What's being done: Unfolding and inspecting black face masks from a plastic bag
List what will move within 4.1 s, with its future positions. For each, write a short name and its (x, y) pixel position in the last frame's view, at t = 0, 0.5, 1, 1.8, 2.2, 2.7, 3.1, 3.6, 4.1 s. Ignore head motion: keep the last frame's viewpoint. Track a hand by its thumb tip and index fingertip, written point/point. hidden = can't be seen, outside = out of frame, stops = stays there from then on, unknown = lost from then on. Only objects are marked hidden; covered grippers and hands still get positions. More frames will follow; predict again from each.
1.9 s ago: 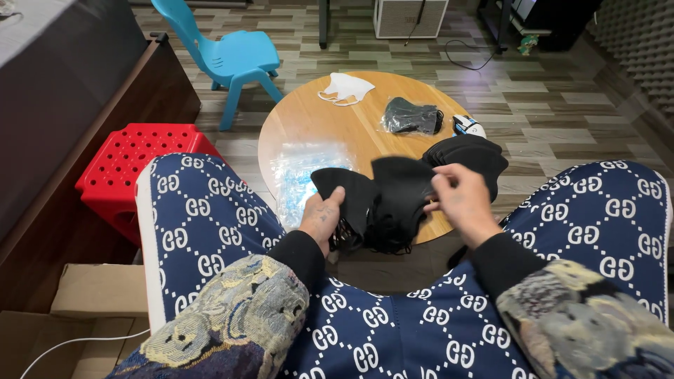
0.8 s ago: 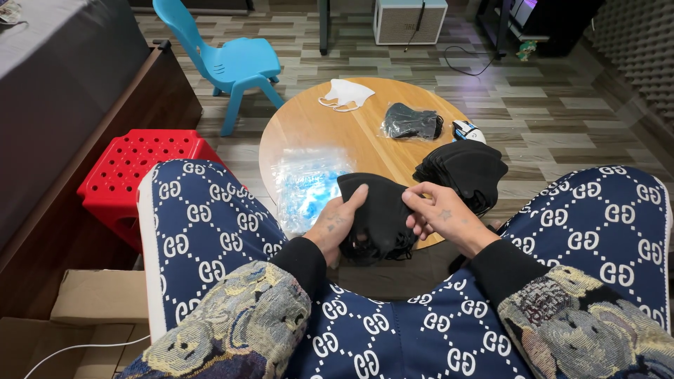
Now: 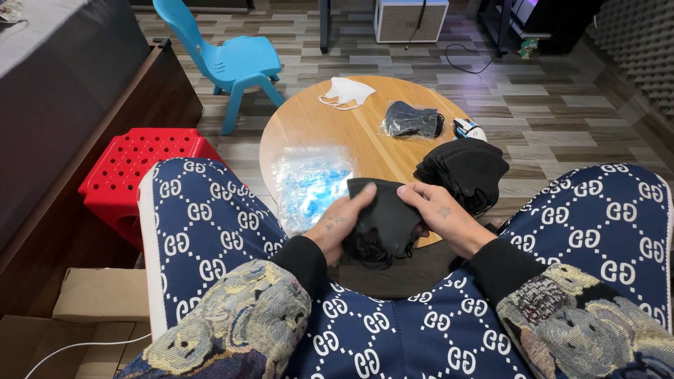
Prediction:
stack of black face masks: (382, 218) (383, 213) (382, 210) (351, 205) (349, 203) (350, 202) (342, 197) (376, 211) (380, 209)
black face mask: hidden hidden hidden (398, 207) (397, 209) (397, 212) (405, 196) (380, 203) hidden
left hand: (386, 182)/(384, 195) (355, 167)/(369, 169) (352, 163)/(371, 170) (347, 192)/(342, 199) (346, 192)/(338, 195) (346, 192)/(339, 195) (334, 187)/(330, 191) (377, 190)/(376, 196) (376, 165)/(381, 194)
right hand: (400, 190)/(394, 200) (403, 188)/(393, 204) (401, 184)/(393, 198) (401, 222)/(403, 205) (406, 228)/(404, 218) (421, 208)/(423, 201) (435, 186)/(437, 176) (401, 193)/(410, 195) (403, 190)/(412, 189)

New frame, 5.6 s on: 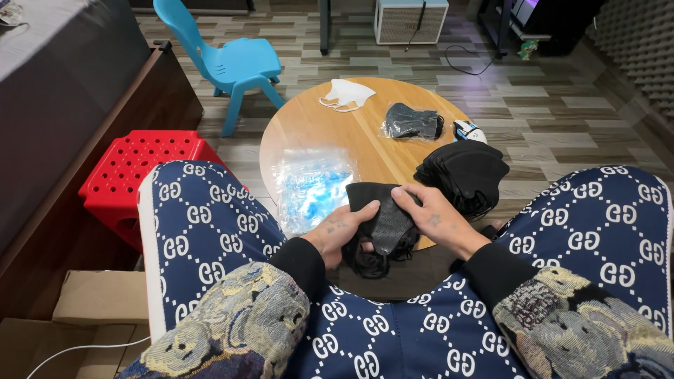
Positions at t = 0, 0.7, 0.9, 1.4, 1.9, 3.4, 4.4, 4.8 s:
stack of black face masks: (380, 221) (351, 208) (347, 206) (349, 207) (341, 201) (382, 214) (366, 216) (350, 206)
left hand: (382, 201)/(380, 215) (348, 193)/(340, 202) (341, 190)/(336, 199) (346, 191)/(339, 202) (335, 187)/(328, 197) (350, 169)/(365, 166) (359, 199)/(354, 211) (347, 195)/(336, 208)
right hand: (393, 191)/(387, 201) (395, 226)/(398, 213) (391, 227)/(393, 225) (407, 222)/(410, 221) (429, 197)/(431, 184) (400, 187)/(392, 200) (402, 190)/(401, 204) (394, 229)/(398, 218)

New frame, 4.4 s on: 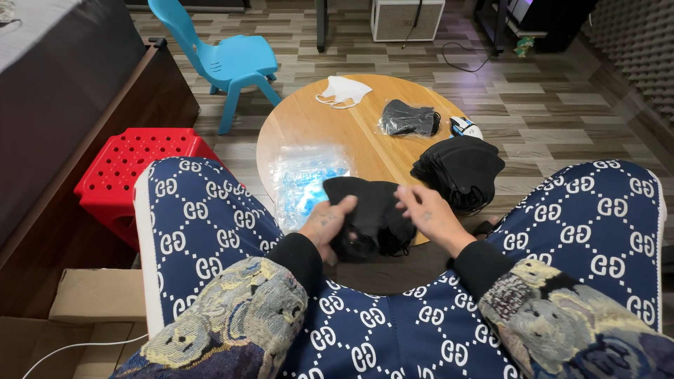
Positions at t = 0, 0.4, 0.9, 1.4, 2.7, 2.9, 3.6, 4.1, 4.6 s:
stack of black face masks: (364, 213) (348, 203) (350, 204) (340, 198) (376, 208) (380, 213) (382, 210) (389, 212) (393, 204)
black face mask: hidden (397, 208) (395, 213) (404, 189) hidden hidden hidden hidden hidden
left hand: (357, 196)/(351, 208) (345, 192)/(334, 205) (347, 193)/(337, 203) (333, 186)/(327, 196) (373, 181)/(374, 201) (386, 185)/(386, 207) (351, 163)/(364, 163) (374, 195)/(365, 197) (324, 194)/(300, 200)
right hand: (400, 187)/(399, 200) (392, 226)/(396, 214) (411, 214)/(411, 215) (433, 178)/(430, 168) (400, 187)/(409, 193) (392, 183)/(393, 186) (396, 183)/(392, 202) (398, 178)/(401, 193) (391, 195)/(396, 199)

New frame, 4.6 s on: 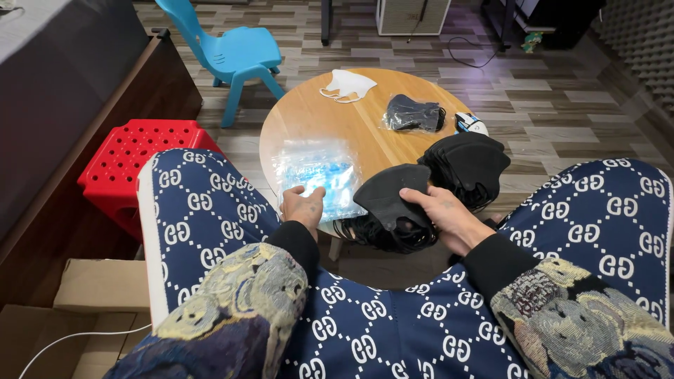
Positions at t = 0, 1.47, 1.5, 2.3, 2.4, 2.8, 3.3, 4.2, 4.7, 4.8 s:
stack of black face masks: (395, 200) (408, 196) (409, 196) (439, 170) (442, 157) (427, 166) (413, 194) (400, 181) (388, 183) (384, 180)
clear plastic bag: (320, 183) (345, 191) (347, 192) (360, 208) (363, 207) (372, 216) (367, 227) (384, 183) (387, 184) (381, 181)
left hand: (326, 189)/(301, 194) (349, 175)/(342, 158) (351, 179)/(345, 160) (367, 181)/(356, 179) (370, 185)/(359, 180) (383, 191)/(374, 181) (389, 200)/(383, 191) (383, 184)/(376, 179) (384, 184)/(374, 187) (385, 178)/(374, 182)
right hand: (393, 190)/(397, 195) (415, 188)/(424, 196) (416, 188)/(424, 198) (433, 162)/(433, 158) (444, 148)/(444, 139) (426, 163)/(420, 150) (416, 196)/(416, 189) (413, 182)/(410, 180) (394, 181)/(397, 180) (408, 173)/(409, 169)

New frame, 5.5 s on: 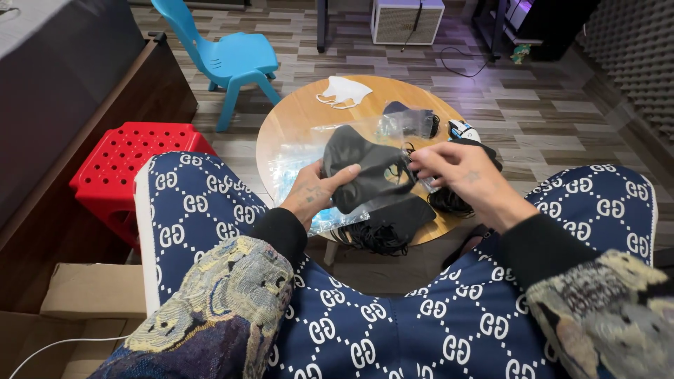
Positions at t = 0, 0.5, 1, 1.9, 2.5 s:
stack of black face masks: (365, 171) (367, 172) (367, 172) (365, 168) (389, 149)
clear plastic bag: (370, 168) (372, 170) (371, 170) (368, 163) (384, 145)
left hand: (365, 167)/(354, 167) (372, 169)/(361, 170) (369, 169)/(361, 173) (367, 168)/(355, 168) (375, 169)/(369, 168)
right hand: (417, 151)/(413, 153) (417, 165)/(417, 163) (417, 160)/(411, 168) (370, 196)/(376, 205) (398, 165)/(404, 173)

